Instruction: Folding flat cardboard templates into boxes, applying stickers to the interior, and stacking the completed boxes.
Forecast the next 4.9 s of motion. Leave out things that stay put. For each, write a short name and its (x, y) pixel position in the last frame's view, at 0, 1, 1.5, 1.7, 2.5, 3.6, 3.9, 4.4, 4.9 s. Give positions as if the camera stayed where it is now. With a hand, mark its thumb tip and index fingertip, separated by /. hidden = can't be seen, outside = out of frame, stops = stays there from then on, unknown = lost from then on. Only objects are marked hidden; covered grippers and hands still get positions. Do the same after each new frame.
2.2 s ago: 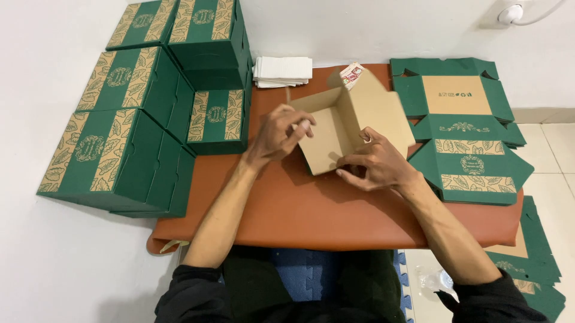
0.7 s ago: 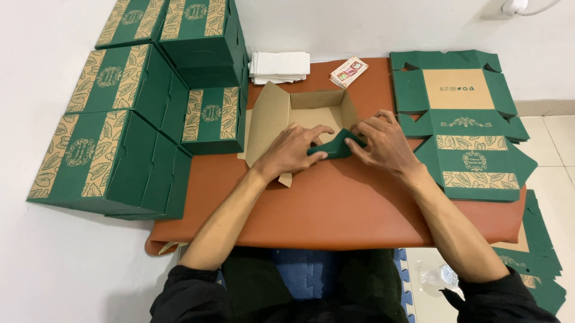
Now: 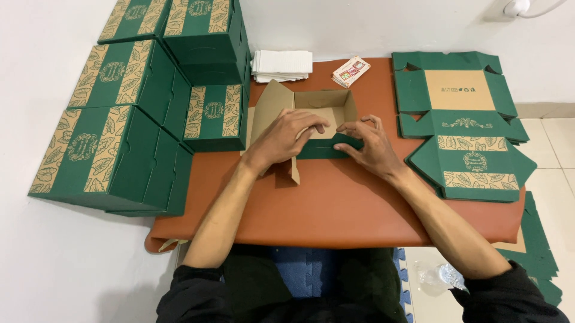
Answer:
left hand: (312, 130)/(327, 128) (288, 149)/(304, 152) (282, 155)/(301, 157) (291, 165)/(305, 158) (307, 142)/(289, 145) (304, 148)/(291, 147) (304, 145)/(300, 145) (314, 151)/(318, 139) (313, 161)/(322, 160)
right hand: (337, 144)/(340, 131) (330, 151)/(341, 143) (329, 152)/(337, 136) (335, 143)/(339, 138) (337, 141)/(338, 137) (336, 142)/(341, 137) (337, 142)/(339, 138) (335, 143)/(341, 140) (367, 130)/(348, 116)

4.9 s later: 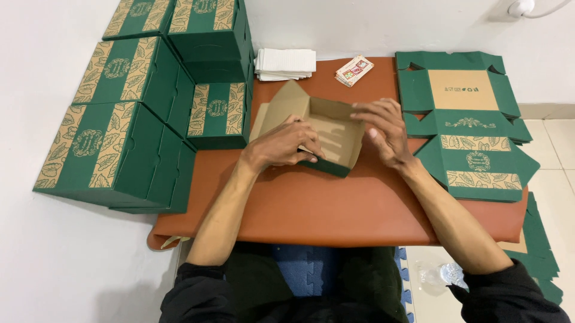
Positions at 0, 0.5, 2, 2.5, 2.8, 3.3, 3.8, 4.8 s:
green cardboard box with leaf pattern: (322, 133) (321, 139) (324, 158) (326, 158) (322, 156) (321, 156) (321, 155) (329, 155)
small printed sticker: (354, 70) (354, 70) (366, 71) (369, 58) (371, 60) (372, 193) stops
white paper napkin: (286, 60) (286, 60) (286, 60) (286, 60) (286, 60) (286, 60) (297, 62) (343, 134)
left hand: (315, 160)/(325, 159) (302, 162)/(309, 167) (349, 78)/(340, 68) (347, 68)/(341, 62) (344, 75)/(342, 56) (297, 93)/(290, 82) (290, 65)/(289, 68) (306, 133)/(308, 125)
right hand: (370, 129)/(350, 115) (369, 132)/(344, 122) (365, 121)/(352, 109) (365, 128)/(356, 114) (366, 128)/(357, 113) (366, 124)/(353, 116) (364, 124)/(353, 117) (368, 114)/(358, 107)

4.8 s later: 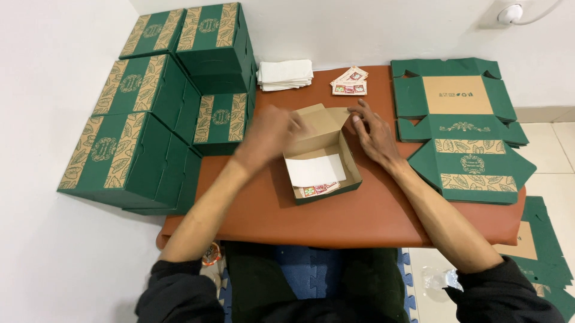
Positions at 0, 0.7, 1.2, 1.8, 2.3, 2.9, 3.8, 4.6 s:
green cardboard box with leaf pattern: (320, 157) (317, 133) (334, 128) stops
left hand: (297, 136)/(299, 129) (284, 93)/(282, 82) (291, 110)/(298, 93) (307, 120)/(307, 101) (307, 124)/(306, 104) (308, 127)/(306, 105) (306, 132)/(305, 107) (312, 142)/(317, 120)
right hand: (356, 117)/(347, 110) (376, 106)/(392, 93) (371, 105)/(381, 102) (366, 112)/(367, 100) (362, 117)/(362, 108) (363, 118)/(362, 111) (361, 130)/(356, 119) (344, 138)/(340, 131)

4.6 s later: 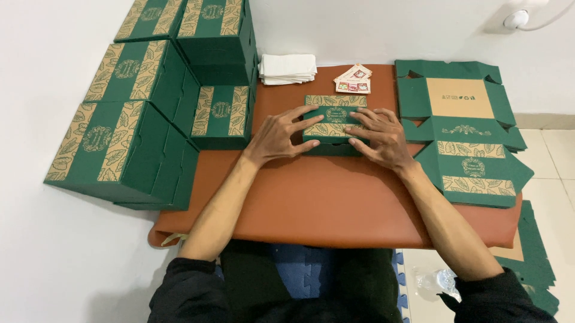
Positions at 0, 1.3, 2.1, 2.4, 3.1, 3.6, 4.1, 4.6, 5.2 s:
green cardboard box with leaf pattern: (335, 124) (338, 119) (217, 109) (215, 98) stops
flat green and brown box template: (466, 131) (466, 131) (466, 131) (466, 131) (466, 131) (470, 129) (474, 131) (470, 112) (416, 106)
left hand: (317, 141)/(323, 118) (322, 160)/(316, 96) (255, 140)/(193, 114) (258, 141)/(244, 105) (317, 131)/(313, 112) (319, 125)/(311, 118) (319, 124)/(313, 118) (317, 124)/(311, 118) (296, 117)/(295, 81)
right hand: (349, 138)/(347, 130) (362, 121)/(355, 124) (362, 124)/(357, 112) (361, 123)/(356, 113) (385, 116)/(398, 99) (398, 116)/(415, 106) (411, 110)/(413, 104) (460, 87)/(466, 85) (492, 110)/(477, 105)

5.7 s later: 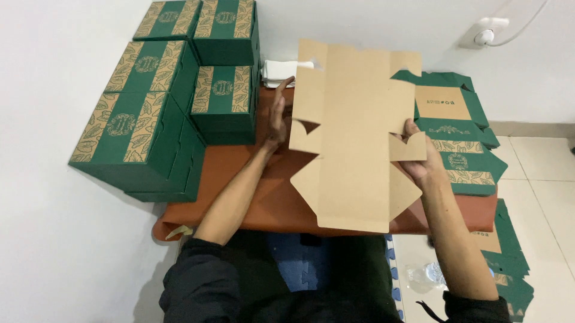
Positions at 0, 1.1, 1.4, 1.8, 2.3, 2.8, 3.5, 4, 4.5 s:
flat green and brown box template: (356, 135) (340, 142) (338, 145) (337, 146) (338, 148) (340, 148) stops
left hand: (282, 98)/(292, 76) (305, 109)/(298, 97) (307, 121)/(299, 99) (306, 121)/(296, 99) (300, 160)/(285, 159) (342, 201)/(323, 177) (324, 190)/(324, 172) (333, 225)/(326, 195) (330, 202)/(325, 195)
right hand: (414, 124)/(406, 124) (365, 205)/(384, 182) (358, 198)/(354, 187) (357, 193)/(351, 189) (358, 192)/(354, 189) (356, 194)/(354, 193) (349, 196)/(342, 186) (363, 206)/(355, 196) (346, 203)/(356, 201)

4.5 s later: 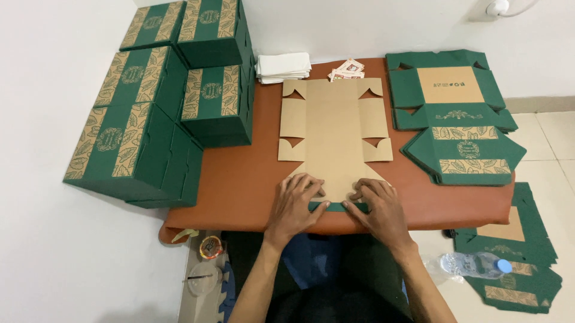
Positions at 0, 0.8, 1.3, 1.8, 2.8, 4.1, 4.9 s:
flat green and brown box template: (334, 147) (331, 151) (328, 150) (333, 149) (333, 150) (333, 161) (326, 151)
left hand: (327, 203)/(323, 196) (332, 209)/(339, 190) (306, 183)/(288, 160) (327, 176)/(310, 148) (300, 169)/(300, 156) (320, 120)/(314, 111) (307, 115)/(306, 114)
right hand: (344, 204)/(355, 201) (357, 178)/(377, 151) (346, 173)/(341, 159) (345, 172)/(341, 160) (364, 167)/(375, 154) (363, 124)/(370, 103) (324, 145)/(339, 116)

